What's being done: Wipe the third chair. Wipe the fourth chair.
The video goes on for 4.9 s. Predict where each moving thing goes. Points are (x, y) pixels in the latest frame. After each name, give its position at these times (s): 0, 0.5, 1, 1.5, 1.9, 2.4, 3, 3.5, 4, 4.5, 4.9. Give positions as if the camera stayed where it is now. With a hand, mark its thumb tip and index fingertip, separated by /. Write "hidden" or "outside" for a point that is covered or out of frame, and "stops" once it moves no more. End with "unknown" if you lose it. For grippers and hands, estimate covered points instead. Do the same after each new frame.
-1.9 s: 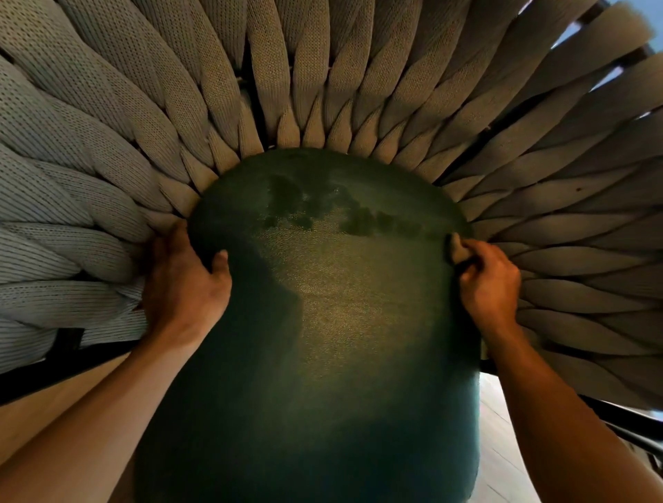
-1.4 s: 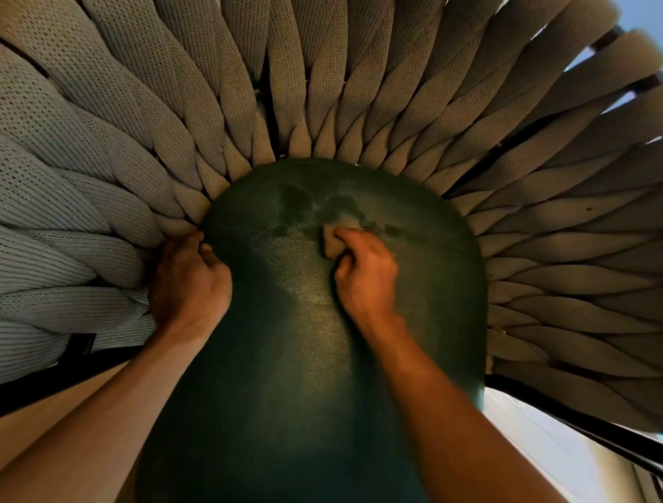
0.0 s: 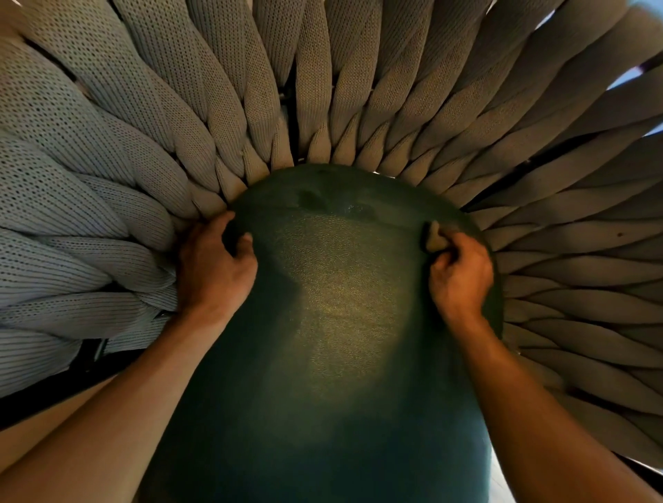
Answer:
folded gray-brown cleaning cloth: (443, 238) (262, 195) (369, 198) (451, 207) (339, 173) (243, 207) hidden hidden hidden hidden hidden
left hand: (249, 233)/(230, 205) (211, 215)/(225, 217) (252, 236)/(233, 205) (254, 240)/(234, 208) (251, 241)/(231, 208) (239, 250)/(234, 223) unknown
right hand: (449, 257)/(443, 232) (251, 209)/(244, 185) (377, 222)/(364, 188) (453, 225)/(453, 196) (330, 183)/(319, 161) (257, 228)/(242, 199) unknown

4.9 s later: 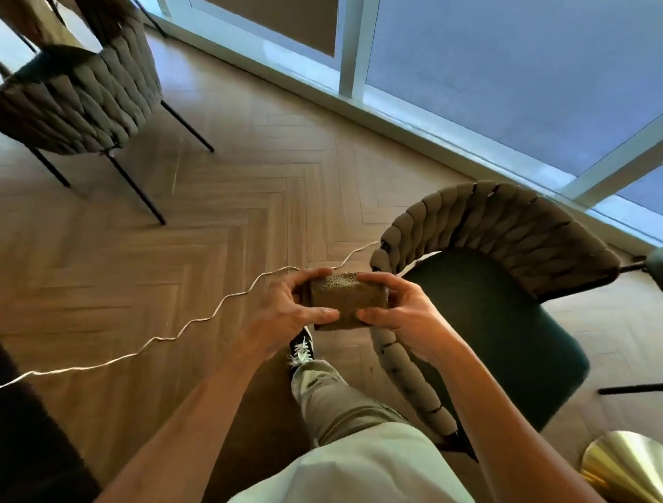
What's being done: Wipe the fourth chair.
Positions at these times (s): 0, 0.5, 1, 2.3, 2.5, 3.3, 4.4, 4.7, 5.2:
folded gray-brown cleaning cloth: (347, 300) (344, 145) (406, 65) outside outside outside outside outside outside
left hand: (342, 318)/(333, 272) (328, 153)/(340, 134) (389, 66)/(393, 66) outside outside outside outside outside outside
right hand: (357, 316)/(357, 280) (347, 160)/(357, 136) (410, 65)/(413, 62) outside outside outside outside outside outside

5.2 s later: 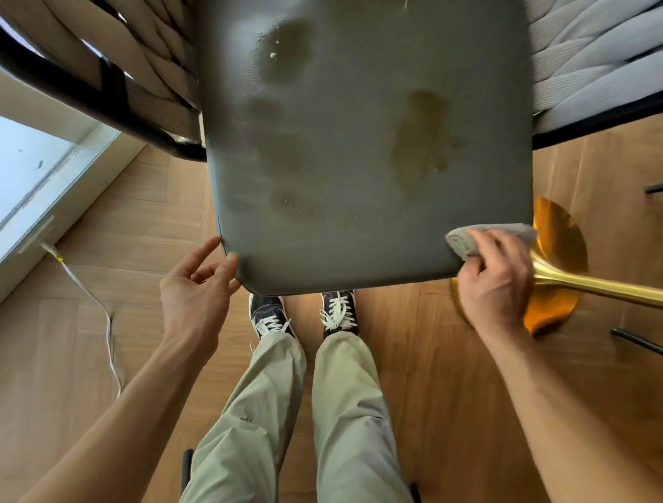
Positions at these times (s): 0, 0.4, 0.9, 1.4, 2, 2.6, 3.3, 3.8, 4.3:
folded gray-brown cleaning cloth: (489, 239) (496, 232) (255, 253) (426, 233) (501, 218) (251, 236) (520, 204) (438, 210) (247, 222)
left hand: (232, 249)/(219, 231) (234, 249)/(223, 230) (193, 229)/(226, 242) (225, 229)/(222, 220) (225, 218)/(220, 202) (186, 195)/(217, 208) (223, 217)/(217, 197) (222, 217)/(217, 199) (184, 196)/(212, 207)
right hand: (481, 257)/(476, 231) (481, 248)/(480, 222) (224, 260)/(221, 248) (416, 244)/(406, 220) (489, 236)/(484, 208) (229, 241)/(220, 228) (517, 220)/(508, 194) (429, 229)/(414, 201) (224, 226)/(217, 218)

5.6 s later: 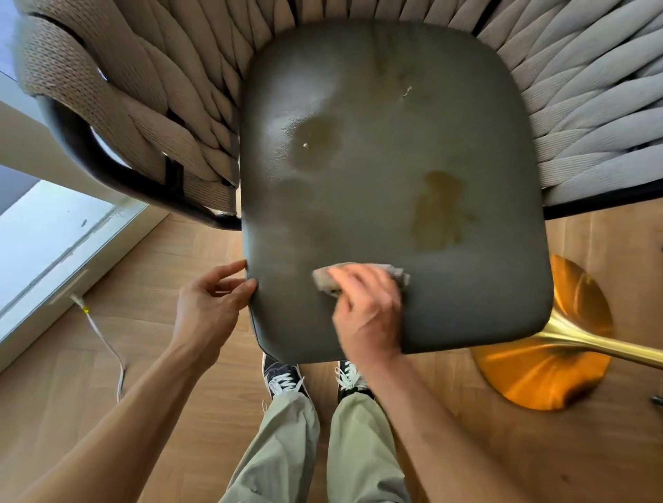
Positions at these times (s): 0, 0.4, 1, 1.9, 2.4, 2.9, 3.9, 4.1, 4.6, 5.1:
folded gray-brown cleaning cloth: (359, 277) (298, 279) (534, 254) (274, 265) (438, 247) (542, 236) (268, 243) (337, 238) (535, 218) (454, 217)
left hand: (252, 279)/(250, 261) (228, 255)/(252, 263) (254, 261)/(246, 245) (219, 240)/(245, 249) (248, 249)/(248, 246) (253, 253)/(245, 240) (211, 234)/(241, 249) (246, 235)/(250, 234) (253, 238)/(242, 228) (254, 238)/(246, 230)
right hand: (352, 290)/(334, 269) (280, 286)/(271, 273) (538, 272)/(527, 244) (253, 269)/(247, 260) (436, 260)/(419, 239) (554, 250)/(540, 225) (252, 251)/(243, 241) (331, 247)/(315, 234) (544, 232)/(521, 211) (453, 226)/(432, 208)

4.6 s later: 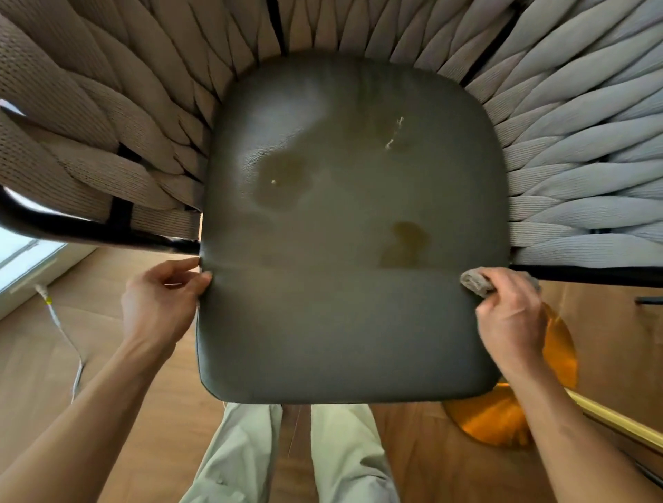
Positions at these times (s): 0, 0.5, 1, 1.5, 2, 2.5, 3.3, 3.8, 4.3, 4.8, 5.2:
folded gray-brown cleaning cloth: (495, 281) (413, 273) (217, 260) (410, 265) (485, 261) (253, 246) (454, 249) (438, 240) (227, 229) (407, 231) (487, 227)
left hand: (208, 270)/(199, 257) (209, 270)/(203, 260) (155, 248)/(194, 260) (213, 252)/(203, 245) (213, 255)/(201, 239) (183, 226)/(208, 250) (214, 242)/(204, 226) (214, 240)/(202, 226) (174, 236)/(191, 231) (218, 232)/(201, 216) (220, 232)/(205, 215)
right hand: (501, 298)/(483, 272) (412, 282)/(394, 260) (196, 263)/(196, 255) (408, 276)/(392, 256) (492, 277)/(477, 256) (239, 252)/(228, 238) (460, 264)/(441, 241) (439, 253)/(427, 231) (204, 237)/(200, 220) (413, 241)/(397, 218) (500, 240)/(487, 218)

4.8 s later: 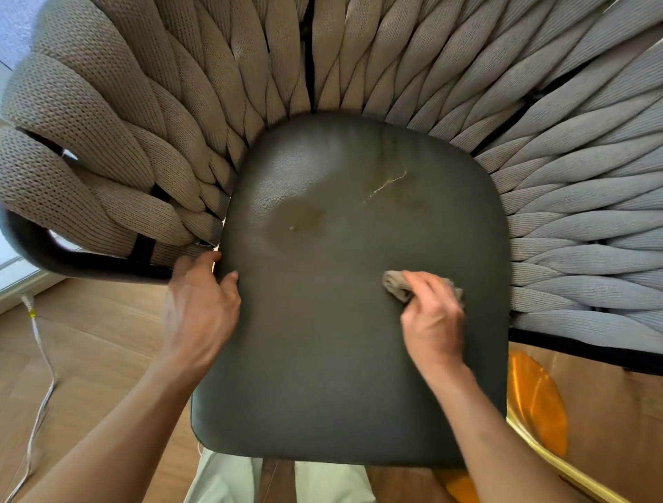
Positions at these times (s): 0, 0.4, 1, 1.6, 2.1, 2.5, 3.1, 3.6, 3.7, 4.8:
folded gray-brown cleaning cloth: (416, 287) (492, 291) (257, 250) (381, 262) (493, 273) (316, 248) (298, 235) (482, 258) (491, 258) (313, 220)
left hand: (232, 271)/(217, 252) (233, 271)/(220, 252) (201, 245)/(217, 269) (227, 247)/(218, 243) (231, 250)/(219, 236) (218, 239)/(219, 236) (235, 245)/(221, 227) (233, 238)/(220, 220) (231, 236)/(219, 222) (249, 235)/(223, 215)
right hand: (422, 298)/(407, 273) (505, 306)/(492, 281) (257, 255)/(246, 243) (393, 268)/(378, 250) (505, 288)/(492, 265) (327, 255)/(312, 236) (308, 238)/(296, 228) (501, 268)/(484, 252) (510, 271)/(495, 251) (324, 222)/(312, 213)

